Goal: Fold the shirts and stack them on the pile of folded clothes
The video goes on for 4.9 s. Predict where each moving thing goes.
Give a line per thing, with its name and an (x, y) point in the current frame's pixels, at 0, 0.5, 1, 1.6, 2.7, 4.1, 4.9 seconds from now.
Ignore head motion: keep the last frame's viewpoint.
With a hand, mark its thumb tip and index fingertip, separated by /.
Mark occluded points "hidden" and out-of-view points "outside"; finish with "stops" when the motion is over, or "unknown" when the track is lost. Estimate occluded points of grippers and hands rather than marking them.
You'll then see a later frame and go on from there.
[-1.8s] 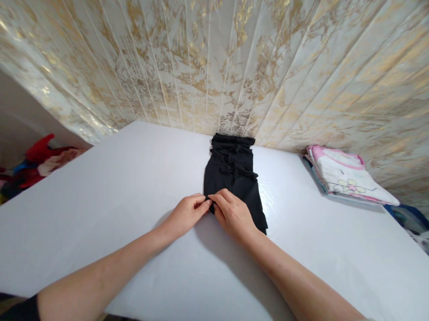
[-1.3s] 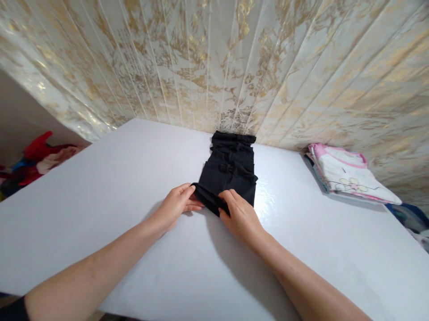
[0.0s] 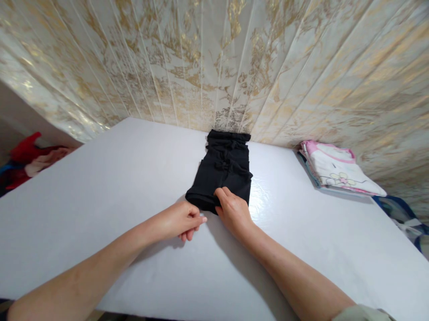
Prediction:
left hand: (210, 219)/(197, 232) (213, 225)/(217, 215) (212, 221)/(214, 219) (218, 236)/(226, 223) (223, 246)/(232, 233) (221, 252)/(226, 232) (224, 266)/(231, 238)
right hand: (221, 205)/(215, 199) (223, 205)/(215, 191) (225, 210)/(222, 203) (240, 226)/(233, 206) (251, 227)/(247, 226) (241, 232)/(232, 225) (226, 182)/(222, 174)

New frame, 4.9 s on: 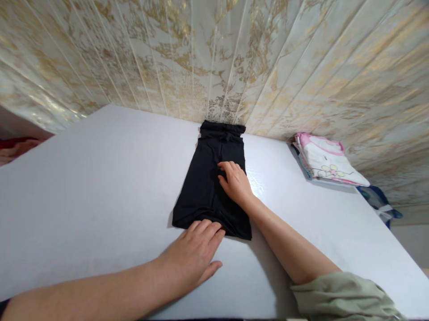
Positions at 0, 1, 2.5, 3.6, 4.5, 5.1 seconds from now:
left hand: (220, 262)/(226, 233) (203, 272)/(217, 243) (209, 179)/(215, 173) (216, 171)/(214, 173) (213, 177)/(221, 171) (214, 177)/(217, 177)
right hand: (221, 176)/(216, 168) (222, 175)/(218, 168) (229, 174)/(221, 174) (221, 175)/(223, 176) (222, 174)/(217, 175) (224, 182)/(218, 182)

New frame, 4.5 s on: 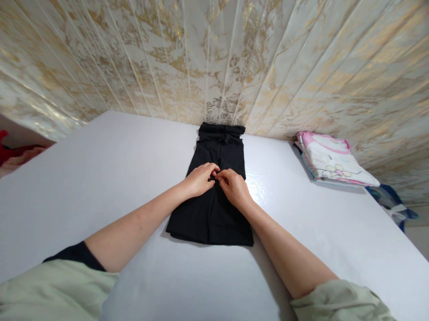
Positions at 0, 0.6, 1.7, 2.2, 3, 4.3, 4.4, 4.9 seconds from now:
black pants: (217, 178) (216, 179) (217, 181) (216, 189) (217, 188) stops
left hand: (212, 181)/(220, 174) (213, 181)/(216, 181) (209, 189)/(214, 189) (209, 273)/(214, 256) (211, 209)/(216, 190) (212, 210)/(216, 189) (212, 210)/(215, 189) (215, 212)/(218, 191)
right hand: (221, 178)/(216, 178) (223, 186)/(217, 187) (241, 209)/(231, 209) (239, 248)/(225, 242) (225, 185)/(218, 183) (218, 163)/(217, 164) (220, 162)/(219, 163) (222, 160)/(221, 162)

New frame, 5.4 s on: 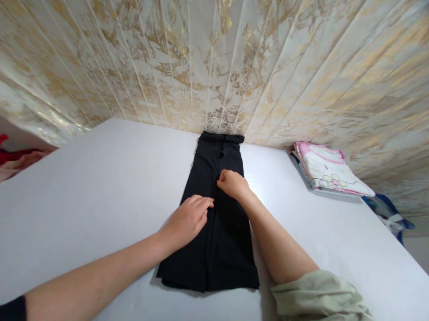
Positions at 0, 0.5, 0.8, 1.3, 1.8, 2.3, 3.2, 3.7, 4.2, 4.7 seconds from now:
black pants: (216, 195) (215, 194) (216, 195) (217, 196) (219, 198) (217, 200) (216, 205) (218, 204) (220, 201) (219, 198)
left hand: (205, 211)/(214, 209) (205, 213)/(220, 203) (208, 212)/(218, 205) (218, 228)/(220, 207) (215, 256)/(225, 233) (165, 256)/(165, 243) (148, 295)/(153, 297) (160, 292)/(166, 292) (188, 289)/(193, 293) (212, 288)/(217, 291)
right hand: (220, 182)/(220, 183) (220, 180)/(216, 182) (233, 211)/(223, 211) (263, 292)/(258, 299) (251, 251)/(240, 245) (206, 203)/(202, 184) unknown

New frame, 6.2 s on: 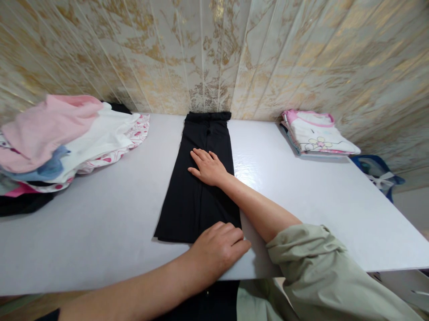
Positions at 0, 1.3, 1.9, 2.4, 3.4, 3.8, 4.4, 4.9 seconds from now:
black pants: (204, 169) (201, 172) (201, 172) (201, 172) (207, 179) (210, 174) stops
left hand: (243, 248)/(245, 246) (171, 182)/(176, 180) (192, 185)/(192, 166) (166, 190)/(170, 181) (165, 241)/(175, 229) (179, 184)/(183, 184) (194, 192)/(191, 171) (193, 192)/(190, 171)
right hand: (189, 168)/(189, 153) (202, 164)/(200, 150) (211, 184)/(209, 165) (230, 195)/(224, 179) (245, 246)/(231, 240) (213, 185)/(204, 183) (180, 138)/(183, 130) (184, 124)/(184, 122)

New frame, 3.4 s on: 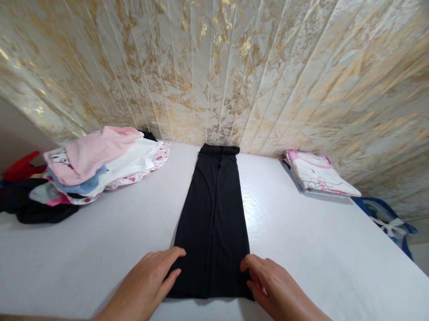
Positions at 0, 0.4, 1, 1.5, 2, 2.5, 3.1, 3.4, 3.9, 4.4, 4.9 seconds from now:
black pants: (215, 206) (218, 201) (218, 201) (218, 201) (218, 201) (218, 198) (217, 194) (216, 198) stops
left hand: (176, 269)/(186, 257) (196, 209)/(199, 209) (206, 219)/(204, 197) (205, 218)/(204, 197) (206, 217)/(206, 196) (205, 216)/(207, 197) (206, 217)/(207, 197) (205, 217)/(206, 197) (203, 204)/(205, 195) (215, 225)/(216, 204) (216, 228)/(218, 206)
right hand: (257, 286)/(242, 277) (228, 213)/(218, 211) (197, 165)/(199, 158) (202, 154)/(201, 152) (227, 179)/(222, 173) (224, 166)/(223, 165) (225, 169)/(221, 168) (216, 172)/(220, 166) (231, 178)/(230, 171) (212, 197)/(208, 186) (223, 193)/(221, 180)

